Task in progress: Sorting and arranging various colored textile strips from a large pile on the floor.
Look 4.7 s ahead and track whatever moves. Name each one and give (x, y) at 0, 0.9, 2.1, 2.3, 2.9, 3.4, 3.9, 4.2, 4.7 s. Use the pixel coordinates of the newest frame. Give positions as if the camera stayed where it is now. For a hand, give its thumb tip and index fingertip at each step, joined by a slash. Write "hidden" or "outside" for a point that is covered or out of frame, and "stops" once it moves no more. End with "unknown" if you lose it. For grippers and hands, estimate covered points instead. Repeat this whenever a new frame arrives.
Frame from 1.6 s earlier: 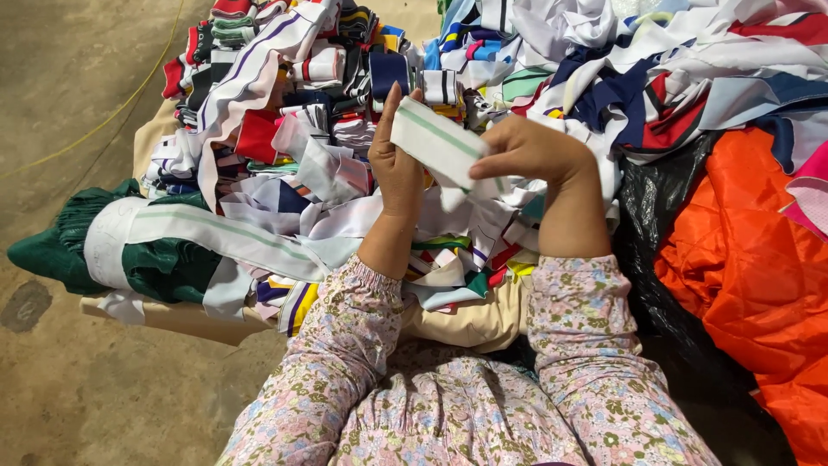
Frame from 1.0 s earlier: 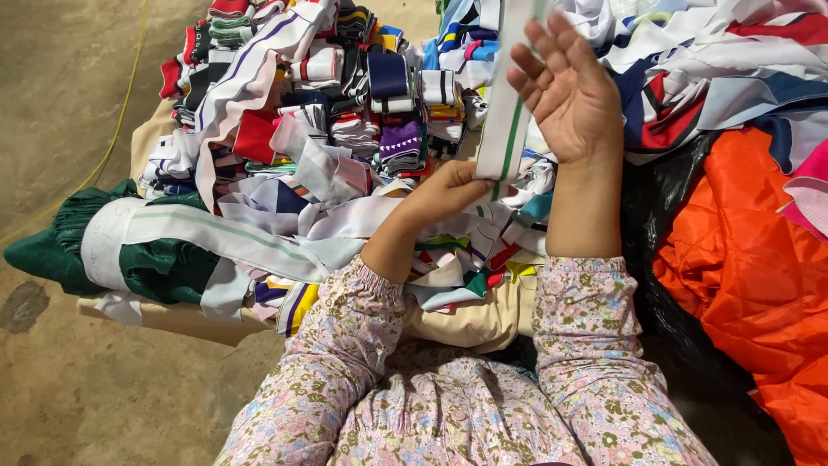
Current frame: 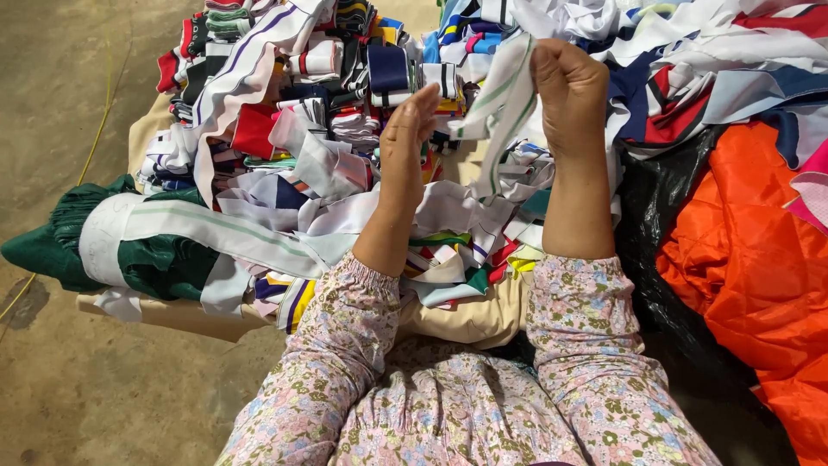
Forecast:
white fabric strip with green stripe: (505, 97) (486, 133) (497, 110) (510, 113) (483, 127) (471, 151) (468, 147) (508, 125) (514, 121)
left hand: (411, 108)/(433, 89) (475, 135)/(469, 125) (492, 160)/(501, 124) (493, 158)/(496, 170) (473, 142)/(488, 119) (454, 123)/(465, 112) (447, 120)/(451, 87) (490, 168)/(492, 177) (476, 141)/(488, 136)
right hand: (536, 47)/(520, 61) (492, 71)/(487, 79) (506, 60)/(507, 39) (536, 47)/(534, 31) (484, 84)/(483, 76) (482, 114)/(467, 117) (465, 107)/(466, 100) (551, 41)/(547, 36) (578, 32)/(573, 28)

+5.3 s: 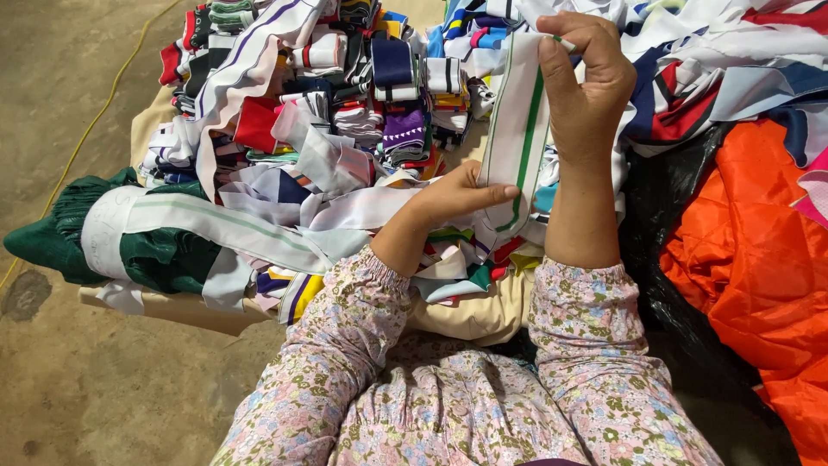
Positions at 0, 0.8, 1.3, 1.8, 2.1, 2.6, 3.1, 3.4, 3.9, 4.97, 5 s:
white fabric strip with green stripe: (517, 129) (524, 114) (496, 143) (485, 153) (482, 167) (481, 152) (490, 137) (488, 132) (476, 150) (476, 132) (476, 130)
left hand: (515, 192)/(484, 202) (499, 151)/(495, 110) (495, 146)/(511, 156) (471, 121)/(498, 134) (445, 108)/(496, 125) (468, 125)/(476, 116) (486, 136)/(492, 108) (487, 140)/(500, 143) (461, 118)/(478, 125) (471, 124)/(474, 94) (472, 125)/(479, 98)
right hand: (547, 38)/(549, 47) (566, 42)/(552, 32) (506, 69)/(502, 75) (484, 96)/(482, 88) (476, 130)/(468, 120) (488, 103)/(473, 88) (486, 89)/(479, 86) (487, 79)/(486, 90) (473, 109)/(465, 87) (477, 99)/(471, 95) (479, 94)/(473, 90)

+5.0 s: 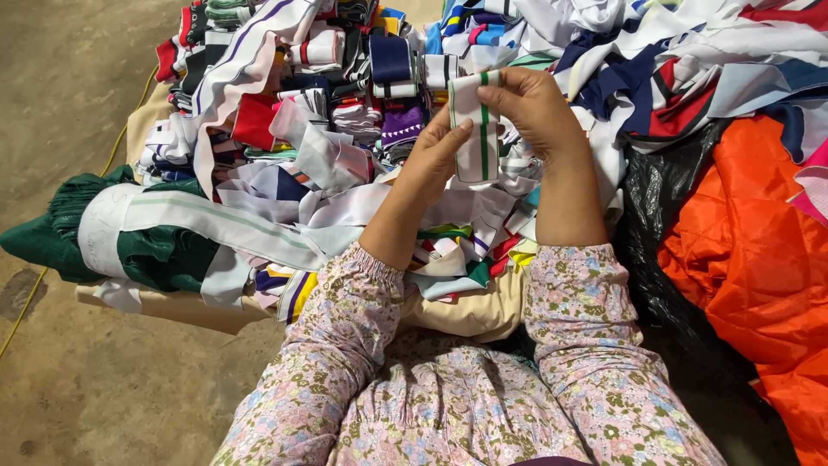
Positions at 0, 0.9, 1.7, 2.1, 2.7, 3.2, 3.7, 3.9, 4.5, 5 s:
white fabric strip with green stripe: (475, 127) (455, 135) (478, 98) (475, 125) (455, 148) (455, 148) (469, 121) (470, 77) (440, 65) (441, 66)
left hand: (471, 122)/(478, 95) (434, 115)/(460, 112) (455, 122)/(428, 81) (380, 108)/(339, 82) (383, 110)/(345, 78) (388, 110)/(347, 79) (421, 106)/(432, 89) (489, 156)/(506, 151) (492, 194)/(498, 197) (486, 147)/(499, 151)
right hand: (477, 91)/(472, 87) (476, 136)/(454, 121) (484, 85)/(476, 83) (480, 114)/(476, 119) (458, 138)/(468, 129) (457, 155)/(467, 135) (477, 122)/(472, 111) (475, 78)/(474, 65) (445, 65)/(454, 26) (466, 63)/(462, 47)

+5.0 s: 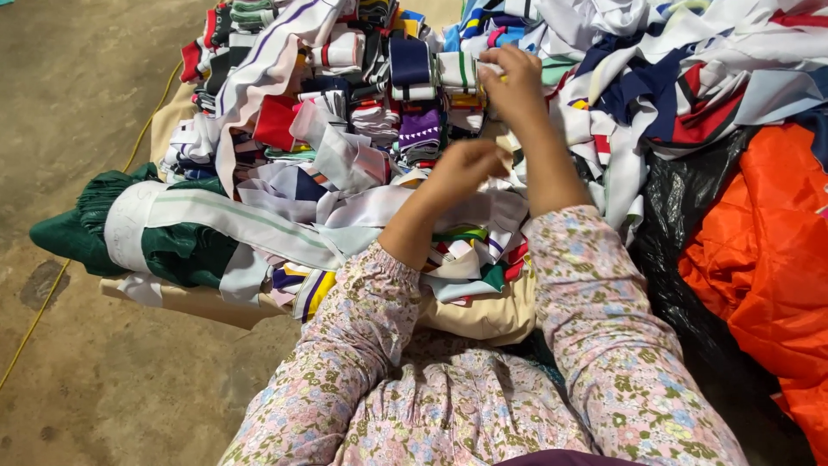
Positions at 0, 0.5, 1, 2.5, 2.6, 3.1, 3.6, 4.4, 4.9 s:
purple fabric strip with red stripe and white back: (378, 207) (378, 207) (378, 207) (498, 132) (481, 127) (527, 121) (525, 129) (476, 171) (503, 131)
left hand: (500, 155)/(512, 159) (424, 111)/(442, 92) (445, 116)/(460, 102) (473, 130)/(495, 137) (459, 124)/(479, 129) (478, 118)/(503, 112) (491, 161)/(484, 94) (475, 129)/(483, 109) (456, 113)/(505, 117)
right hand: (481, 71)/(478, 55) (468, 208)/(462, 206) (464, 216)/(461, 220) (554, 77)/(537, 80) (509, 111)/(499, 132) (558, 70)/(552, 71) (539, 119)/(522, 121) (481, 133)/(480, 129) (511, 79)/(517, 52)

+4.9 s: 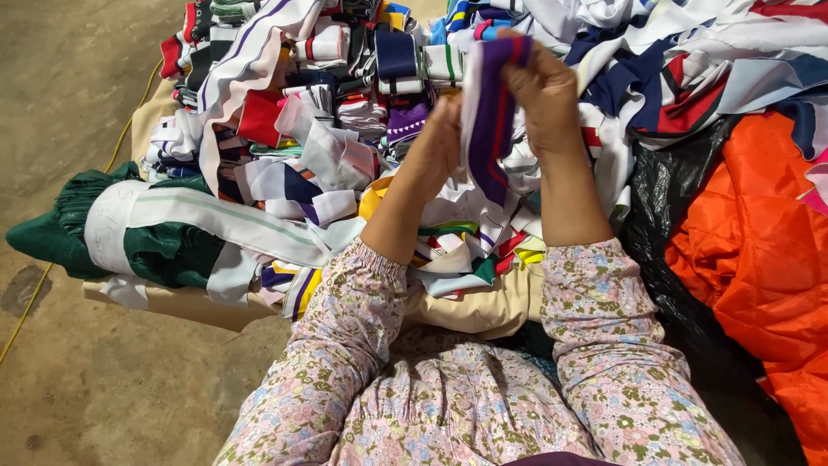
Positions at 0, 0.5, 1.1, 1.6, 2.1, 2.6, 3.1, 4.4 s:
purple fabric strip with red stripe and white back: (490, 114) (519, 112) (523, 84) (459, 141) (485, 146) (474, 146) (464, 152) (482, 144)
left hand: (444, 99)/(493, 104) (496, 143)/(504, 152) (452, 104)/(483, 119) (461, 118)/(471, 104) (483, 152)/(500, 125) (474, 137)/(482, 119) (447, 103)/(461, 99) (462, 113)/(497, 121)
right hand: (499, 65)/(503, 37) (563, 36)/(561, 43) (554, 40)/(542, 28) (479, 172)/(462, 179) (486, 99)/(482, 78) (478, 102)/(473, 87) (469, 120)/(463, 111) (486, 81)/(487, 79)

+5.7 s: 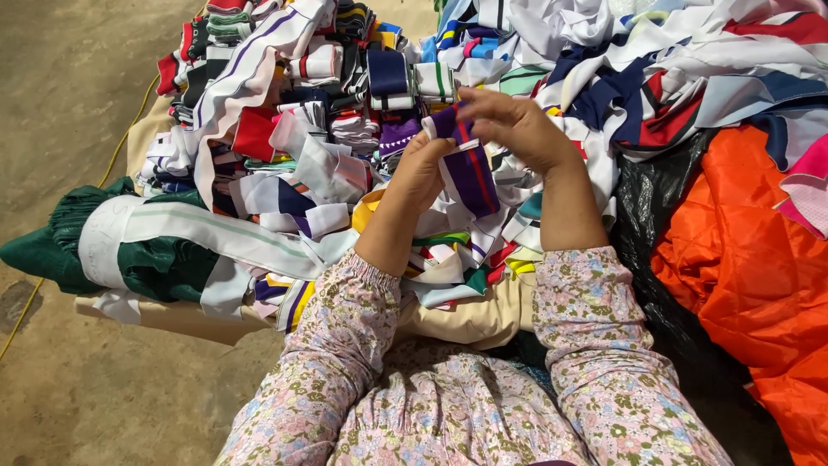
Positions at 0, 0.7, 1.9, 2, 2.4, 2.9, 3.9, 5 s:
purple fabric strip with red stripe and white back: (466, 159) (476, 145) (468, 147) (467, 156) (460, 158) (464, 145) (455, 148) (456, 119)
left hand: (455, 146)/(457, 125) (469, 136)/(481, 145) (453, 128)/(471, 140) (446, 124)/(468, 133) (429, 110)/(460, 116) (461, 129)/(468, 122) (444, 129)/(460, 131) (452, 131)/(421, 89)
right hand: (468, 132)/(459, 116) (479, 97)/(478, 92) (465, 111)/(461, 92) (460, 121)/(454, 103) (465, 133)/(456, 122) (460, 125)/(454, 119) (472, 140)/(451, 125) (465, 107)/(455, 104)

